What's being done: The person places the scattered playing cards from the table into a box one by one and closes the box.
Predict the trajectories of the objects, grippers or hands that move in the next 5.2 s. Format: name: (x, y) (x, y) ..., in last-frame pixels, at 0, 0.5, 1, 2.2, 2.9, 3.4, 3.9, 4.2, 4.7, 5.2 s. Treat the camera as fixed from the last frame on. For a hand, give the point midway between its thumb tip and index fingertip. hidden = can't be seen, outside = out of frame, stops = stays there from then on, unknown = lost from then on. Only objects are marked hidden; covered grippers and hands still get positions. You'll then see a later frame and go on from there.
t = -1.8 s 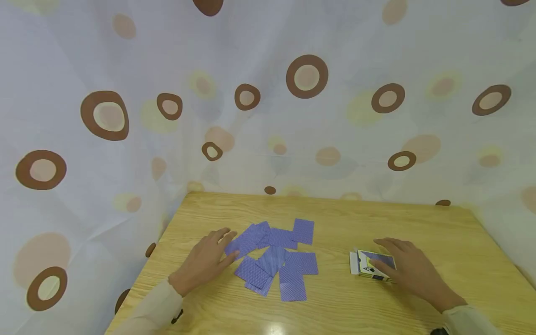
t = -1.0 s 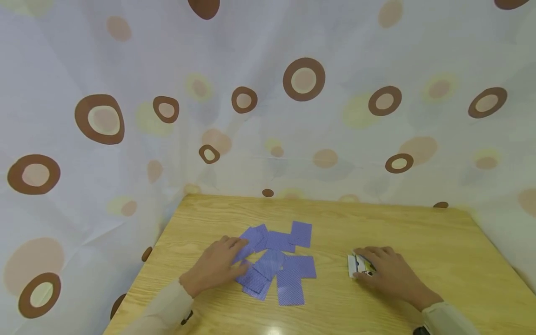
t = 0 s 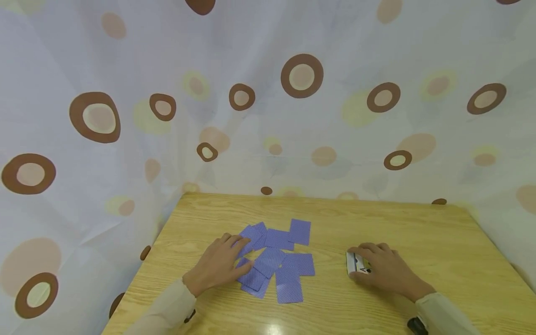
left hand: (258, 248) (258, 247) (256, 246) (261, 252) (280, 259) (279, 258) (278, 258) (276, 258) (277, 261) (279, 267)
right hand: (351, 258) (353, 255) (352, 254) (366, 259) (358, 262) (357, 263) stops

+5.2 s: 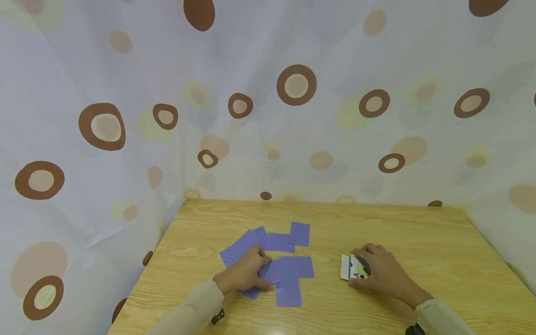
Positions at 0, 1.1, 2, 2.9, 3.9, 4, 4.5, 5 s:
blue-backed playing card: (274, 271) (281, 263) (292, 261) (304, 263) (315, 265) (317, 265) (323, 270) (326, 272)
left hand: (279, 269) (283, 261) (293, 259) (303, 260) (316, 262) (317, 263) (323, 265) (326, 266)

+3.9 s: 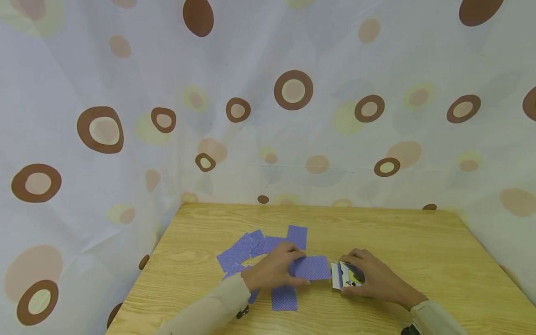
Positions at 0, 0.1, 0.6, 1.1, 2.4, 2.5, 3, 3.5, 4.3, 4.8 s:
blue-backed playing card: (312, 268) (314, 268) (320, 273) (323, 275) (335, 275) (336, 275) (337, 275) (338, 276) (341, 276) hidden
left hand: (313, 265) (314, 265) (320, 268) (323, 269) (339, 271) (338, 270) (334, 270) (343, 273) (340, 273) (307, 254)

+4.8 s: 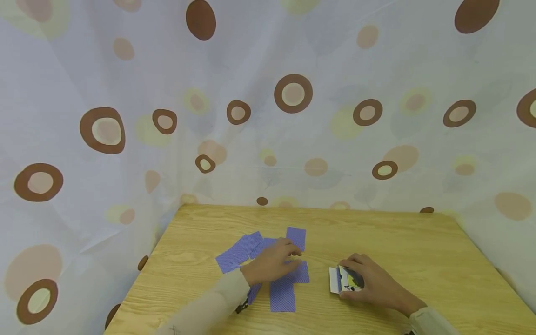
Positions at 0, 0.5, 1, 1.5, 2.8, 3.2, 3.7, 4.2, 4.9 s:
left hand: (306, 255) (273, 249) (257, 249) (248, 252) (249, 249) (250, 250) (251, 250) (248, 250) (243, 253)

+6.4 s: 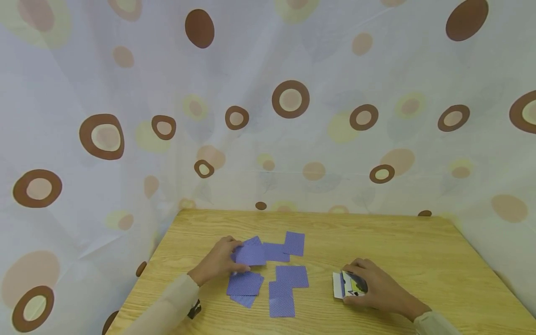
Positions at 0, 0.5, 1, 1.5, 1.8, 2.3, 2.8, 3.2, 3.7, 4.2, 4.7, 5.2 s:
blue-backed playing card: (250, 255) (257, 255) (262, 256) (269, 260) (272, 260) (280, 261) (284, 261) (290, 263) (295, 264) (299, 262) (306, 267) (315, 271)
left hand: (254, 253) (261, 253) (266, 255) (271, 258) (275, 258) (282, 260) (286, 259) (292, 260) (296, 261) (300, 259) (307, 264) (315, 268)

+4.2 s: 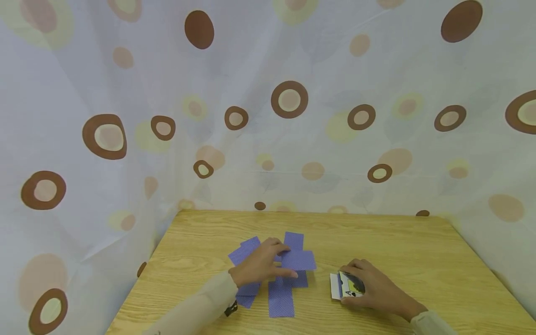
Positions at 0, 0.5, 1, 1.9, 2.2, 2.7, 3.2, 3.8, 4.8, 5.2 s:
blue-backed playing card: (298, 261) (306, 266) (314, 269) (324, 279) (324, 280) (326, 281) (331, 281) stops
left hand: (299, 258) (307, 263) (314, 267) (324, 274) (324, 276) (327, 277) (332, 278) stops

